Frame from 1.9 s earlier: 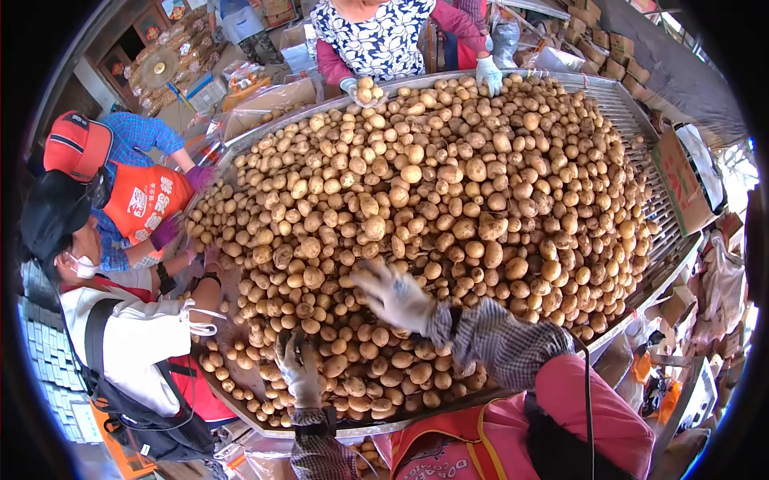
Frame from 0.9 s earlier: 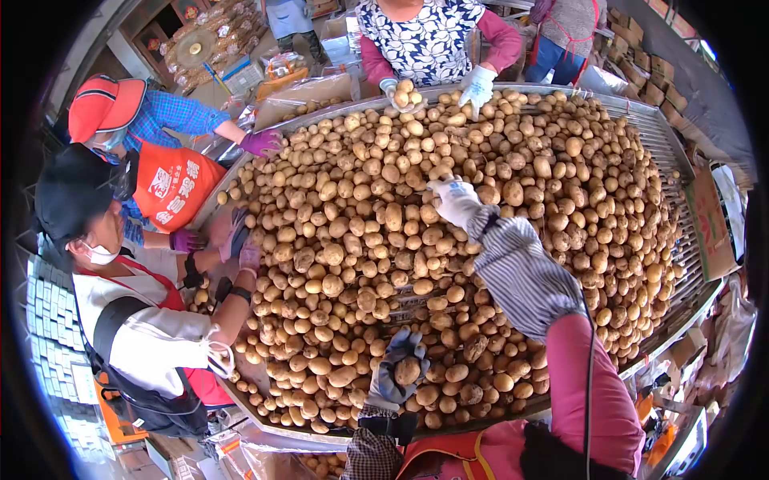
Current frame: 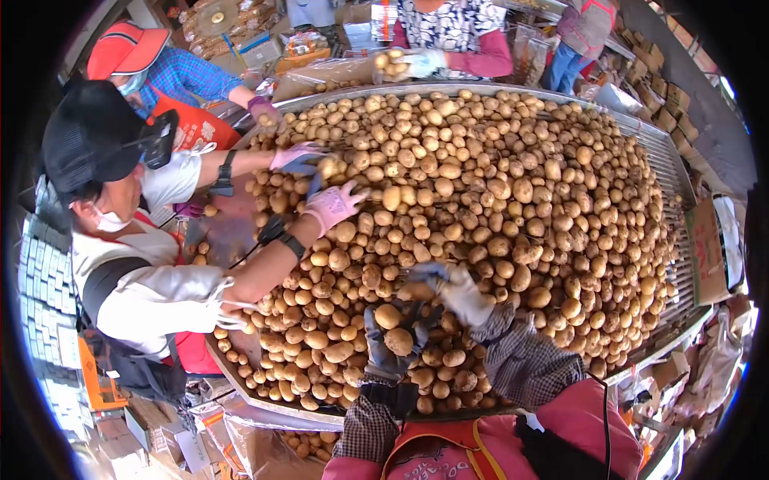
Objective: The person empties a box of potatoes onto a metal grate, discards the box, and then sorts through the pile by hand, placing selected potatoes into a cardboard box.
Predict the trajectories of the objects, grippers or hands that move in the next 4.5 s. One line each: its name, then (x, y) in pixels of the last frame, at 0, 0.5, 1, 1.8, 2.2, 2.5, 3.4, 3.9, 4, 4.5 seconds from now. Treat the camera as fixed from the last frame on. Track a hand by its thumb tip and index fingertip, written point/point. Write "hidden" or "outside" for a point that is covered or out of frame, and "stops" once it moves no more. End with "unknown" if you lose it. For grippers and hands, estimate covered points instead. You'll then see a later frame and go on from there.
left hand: (366, 309)/(403, 300) (292, 430)/(311, 424) (323, 411)/(317, 403) (327, 428)/(332, 416) (303, 446)/(306, 444) (283, 458)/(286, 453) (447, 428)/(452, 401) (377, 347)/(395, 319) (365, 331)/(376, 304) (302, 336)/(275, 316)
right hand: (425, 281)/(414, 270) (441, 410)/(433, 399) (506, 264)/(520, 241) (375, 414)/(365, 407) (440, 436)/(432, 427) (473, 427)/(466, 419) (473, 407)/(507, 374) (404, 323)/(423, 289) (387, 312)/(410, 279) (300, 328)/(289, 298)

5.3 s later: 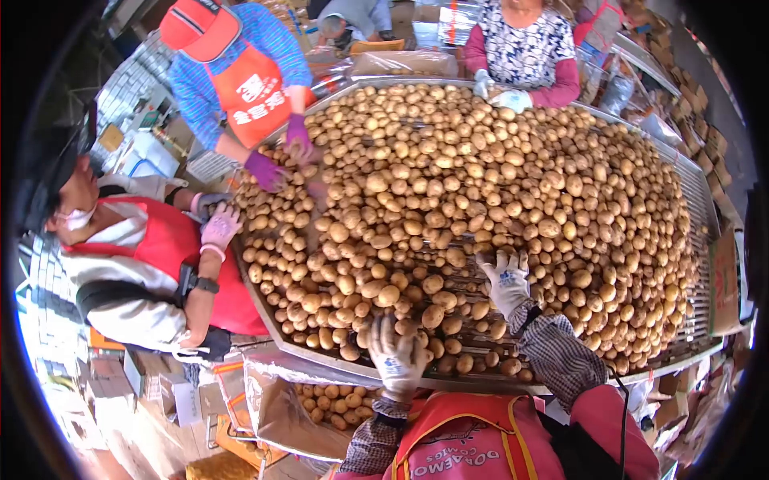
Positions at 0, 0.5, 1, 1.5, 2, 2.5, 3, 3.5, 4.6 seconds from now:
left hand: (414, 339)/(411, 325) (399, 368)/(397, 351) (346, 436)/(355, 428) (311, 470)/(327, 467) (350, 461)/(350, 451) (333, 479)/(327, 475) (473, 367)/(474, 339) (415, 303)/(404, 281) (368, 242)/(361, 224)
right hand: (490, 281)/(484, 258) (411, 383)/(397, 354) (443, 380)/(432, 367) (404, 348)/(396, 327) (371, 444)/(356, 426) (465, 402)/(466, 383) (490, 366)/(504, 328) (398, 268)/(407, 240) (421, 180)/(434, 160)

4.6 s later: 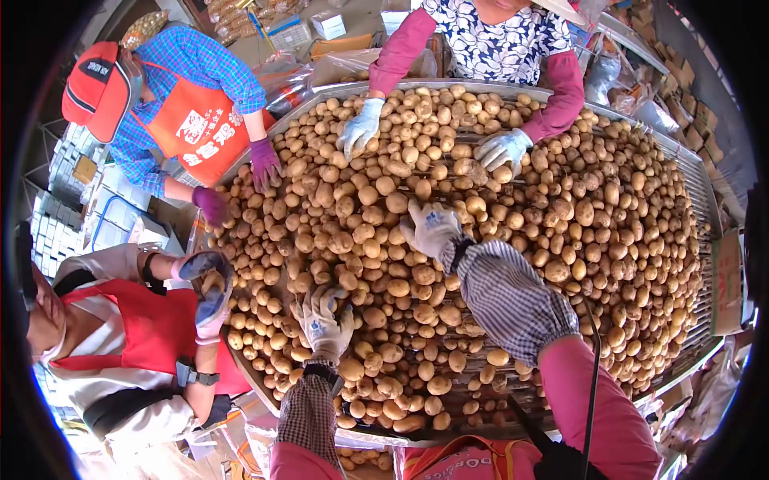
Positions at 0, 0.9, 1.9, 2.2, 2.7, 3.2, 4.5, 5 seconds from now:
left hand: (348, 310)/(337, 292) (321, 301)/(303, 286) (385, 332)/(372, 306) (453, 394)/(459, 363) (457, 425)/(453, 401) (410, 360)/(419, 335) (354, 341)/(339, 328) (354, 344)/(343, 331)
right hand: (403, 229)/(417, 198) (554, 196)/(565, 184) (519, 326)/(532, 291) (453, 413)/(466, 379) (525, 411)/(537, 387) (425, 350)/(438, 329) (501, 331)/(512, 297) (567, 217)/(570, 196)

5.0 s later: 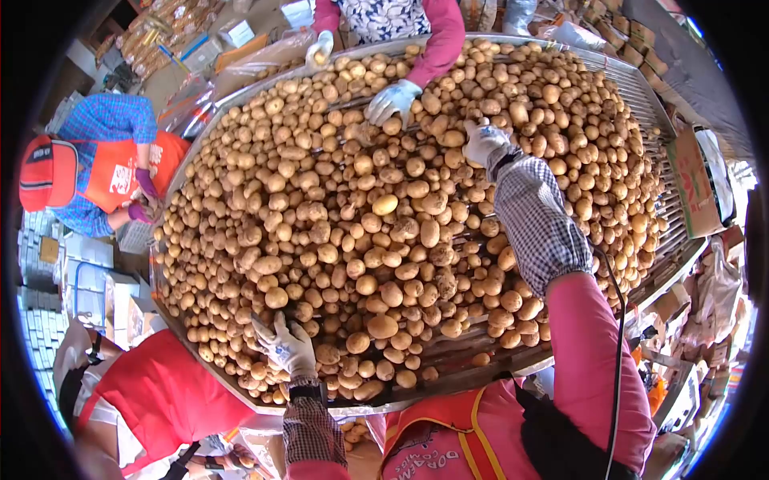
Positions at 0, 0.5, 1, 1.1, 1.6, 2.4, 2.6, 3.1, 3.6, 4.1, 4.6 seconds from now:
large tan potato: hidden (443, 282) (368, 403) (355, 408) (359, 444) hidden hidden hidden hidden hidden hidden
left hand: (291, 325)/(278, 315) (298, 329)/(284, 318) (348, 385)/(357, 382) (338, 392)/(345, 391) (338, 433)/(345, 405) (284, 435)/(272, 432) (312, 393)/(303, 387) (313, 378)/(299, 374) stops
right hand: (468, 148)/(469, 127) (449, 292)/(440, 257) (394, 355)/(383, 334) (383, 346)/(365, 326) (365, 419)/(343, 410) (445, 388)/(442, 372) (481, 344)/(478, 329) (428, 281)/(417, 271) (301, 274)/(300, 251) (288, 289)/(276, 271) (384, 206)/(402, 186)

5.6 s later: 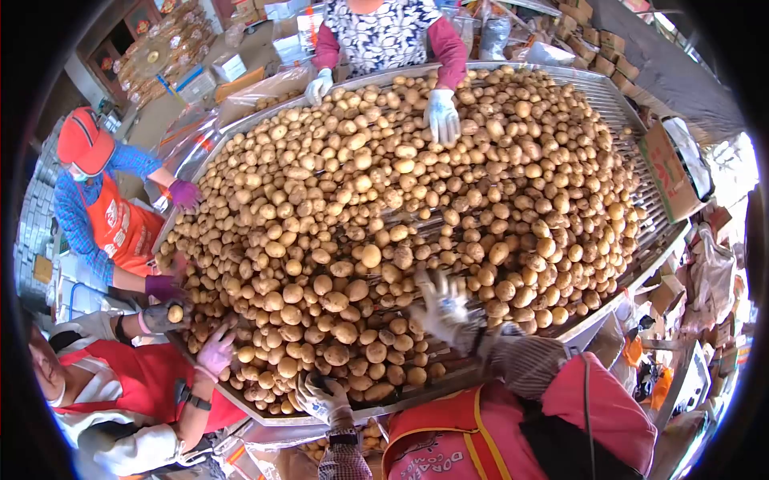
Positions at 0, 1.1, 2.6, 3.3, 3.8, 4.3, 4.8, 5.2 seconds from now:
oval tan potato: hidden hidden hidden hidden (418, 378) (402, 400) (362, 463) hidden
oval tan potato: hidden hidden hidden hidden hidden (393, 304) (364, 442) hidden
left hand: (324, 379)/(307, 375) (525, 309)/(521, 266) (407, 377)/(409, 364) (432, 319)/(443, 312) (412, 366)/(420, 356) (419, 394)/(413, 373) (352, 447)/(358, 427) (329, 434)/(320, 427)
right hand: (405, 310)/(409, 274) (536, 266)/(558, 247) (499, 257)/(508, 236) (473, 282)/(464, 262) (389, 252)/(385, 237) (404, 319)/(387, 292) (405, 384)/(395, 371) (353, 351)/(346, 340)

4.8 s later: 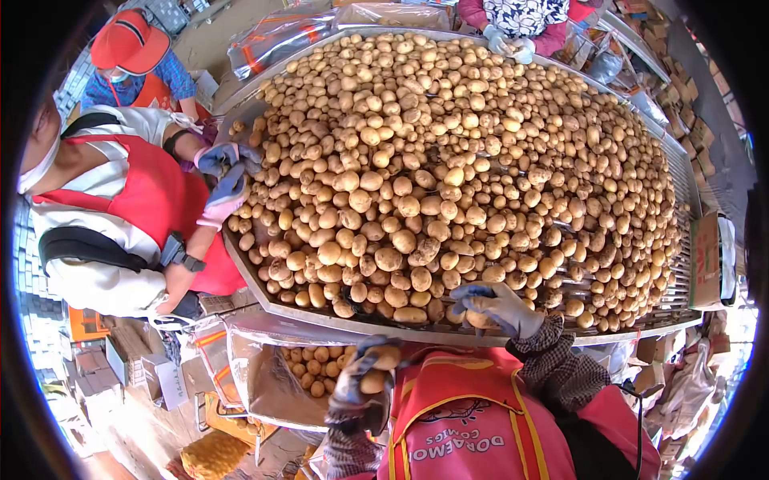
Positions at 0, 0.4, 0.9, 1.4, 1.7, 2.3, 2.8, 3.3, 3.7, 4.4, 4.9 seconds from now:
smooth yellow potato: hidden hidden hidden (311, 339) (315, 372) (319, 377) hidden hidden hidden hidden hidden
oval golden potato: hidden hidden hidden hidden hidden (349, 373) (305, 398) (235, 403) (268, 453) hidden hidden
left hand: (373, 358)/(384, 339) (348, 338)/(344, 326) (343, 261)/(334, 241) (295, 342)/(302, 323) (290, 377)/(303, 356) (301, 380)/(297, 371) (283, 400)/(292, 381) (220, 406)/(226, 390) (256, 451)/(268, 437) (543, 403)/(549, 378) (627, 399)/(629, 387)
right hand: (462, 304)/(451, 291) (408, 261)/(404, 249) (424, 274)/(420, 250) (361, 291)/(345, 264) (356, 202)/(347, 190) (332, 371)/(327, 367) (316, 385)/(310, 375) (393, 369)/(385, 365) (411, 378)/(404, 369) (530, 360)/(528, 348) (560, 335)/(571, 317)

